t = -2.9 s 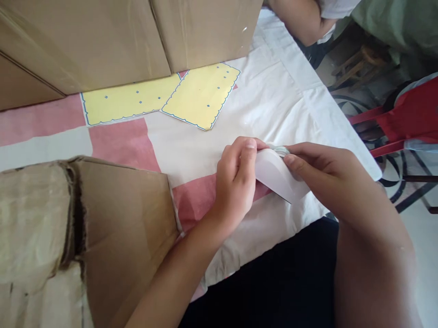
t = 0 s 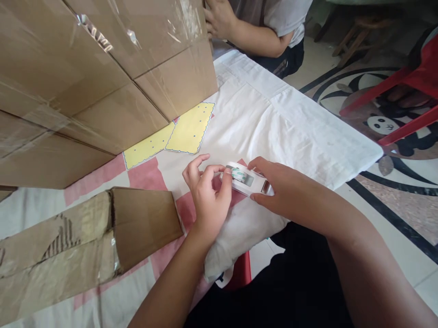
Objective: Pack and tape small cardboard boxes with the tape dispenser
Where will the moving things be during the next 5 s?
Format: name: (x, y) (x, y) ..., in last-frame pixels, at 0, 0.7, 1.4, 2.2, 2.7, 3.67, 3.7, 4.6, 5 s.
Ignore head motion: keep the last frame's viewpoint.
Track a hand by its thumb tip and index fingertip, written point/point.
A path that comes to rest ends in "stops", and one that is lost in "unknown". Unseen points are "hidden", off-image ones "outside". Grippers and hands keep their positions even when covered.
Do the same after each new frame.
white tape dispenser: (250, 183) (245, 181) (241, 180) (245, 181) stops
left hand: (225, 171)/(227, 173) (246, 184)/(229, 167) (230, 175)/(229, 171) (233, 176)/(232, 175) (232, 174)/(232, 176) (231, 178)/(236, 175) (230, 178)/(235, 175) (236, 178)/(241, 169) (236, 177)/(240, 169)
right hand: (257, 193)/(245, 174) (248, 166)/(248, 165) (246, 171)/(250, 178) (247, 173)/(246, 177) (242, 171)/(244, 177) (241, 166)/(241, 172) (242, 167)/(242, 173) (248, 175)/(247, 167) (241, 171)/(244, 166)

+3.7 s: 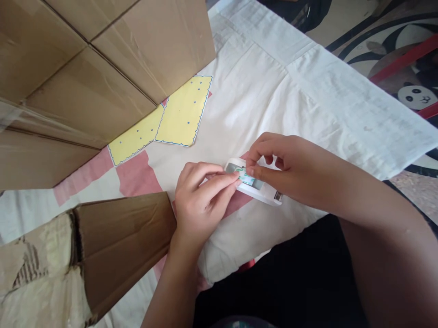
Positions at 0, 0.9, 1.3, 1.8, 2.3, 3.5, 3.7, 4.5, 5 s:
white tape dispenser: (255, 184) (255, 186) (255, 186) (253, 186) (252, 186) (249, 187) (249, 186) (249, 187) (243, 190)
left hand: (234, 181)/(241, 178) (242, 181)/(248, 170) (242, 181)/(248, 169) (239, 179)/(246, 169) (239, 178)/(245, 167) (231, 167)/(232, 174) (229, 167)/(230, 179) (224, 168)/(227, 175) (239, 182)/(242, 169)
right hand: (250, 167)/(249, 173) (257, 177)/(255, 165) (249, 172)/(251, 164) (251, 179)/(251, 174) (256, 183)/(254, 175) (245, 180)/(252, 177) (244, 178)/(249, 179) (244, 175)/(244, 178) (240, 180)/(232, 183)

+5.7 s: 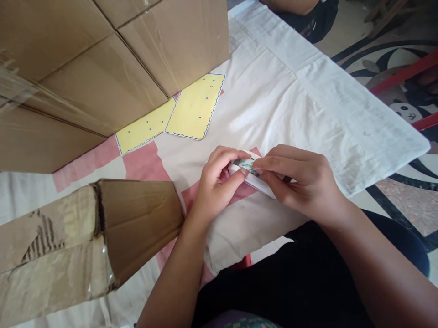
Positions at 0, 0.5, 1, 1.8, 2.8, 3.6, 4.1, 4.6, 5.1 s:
left hand: (245, 170)/(253, 159) (247, 169)/(252, 157) (241, 161)/(248, 157) (242, 159)/(248, 159) (241, 158)/(249, 158) (238, 158)/(248, 159) (237, 158)/(248, 160) (238, 159)/(247, 160) (239, 156)/(242, 159)
right hand: (264, 168)/(251, 176) (265, 174)/(252, 177) (267, 171)/(253, 174) (265, 169)/(250, 172) (266, 170)/(251, 172) (266, 161)/(257, 165) (261, 165)/(251, 170) (272, 170)/(257, 173) (268, 163)/(254, 170)

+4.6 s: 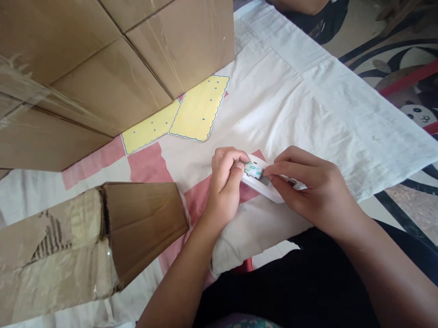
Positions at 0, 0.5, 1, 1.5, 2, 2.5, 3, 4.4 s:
left hand: (241, 163)/(250, 164) (242, 159)/(245, 163) (245, 160)/(247, 165) (244, 159)/(248, 164) (244, 158)/(247, 165) (243, 160)/(243, 162) (243, 160)/(243, 159) (240, 158)/(242, 164)
right hand: (275, 175)/(260, 177) (271, 168)/(257, 175) (259, 168)/(244, 179) (259, 170)/(248, 180) (269, 173)/(254, 180) (270, 175)/(252, 178) (264, 173)/(253, 175) (266, 171)/(253, 178)

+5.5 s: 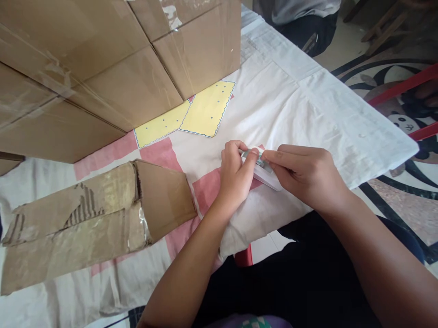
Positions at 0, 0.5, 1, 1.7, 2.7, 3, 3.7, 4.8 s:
white tape dispenser: (265, 172) (263, 170) (263, 171) (266, 172) (266, 168) (270, 164) hidden (255, 153)
small tape roll with green print: (259, 159) (257, 159) (257, 159) (257, 159) (246, 147) (247, 151) (266, 163) (283, 182)
right hand: (275, 157)/(259, 165) (275, 158)/(261, 165) (270, 158)/(258, 164) (273, 163)/(266, 164) (265, 160)/(256, 151) (267, 145)/(253, 137) (274, 140)/(268, 191) (274, 152)/(267, 188)

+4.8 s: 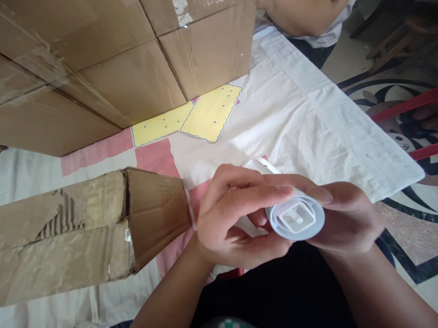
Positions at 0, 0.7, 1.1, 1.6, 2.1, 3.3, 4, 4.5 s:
small tape roll with green print: (296, 216) (289, 196) (291, 203) (289, 208) (279, 217) (289, 218) hidden hidden
left hand: (297, 232)/(293, 195) (282, 202)/(286, 201) (289, 202)/(283, 212) (287, 207)/(282, 211) (288, 218)/(294, 192) (315, 243)/(292, 208) unknown
right hand: (290, 182)/(275, 216) (290, 214)/(263, 191) (300, 233)/(268, 196) (301, 216)/(272, 217) (285, 214)/(264, 219) (298, 224)/(263, 216) unknown

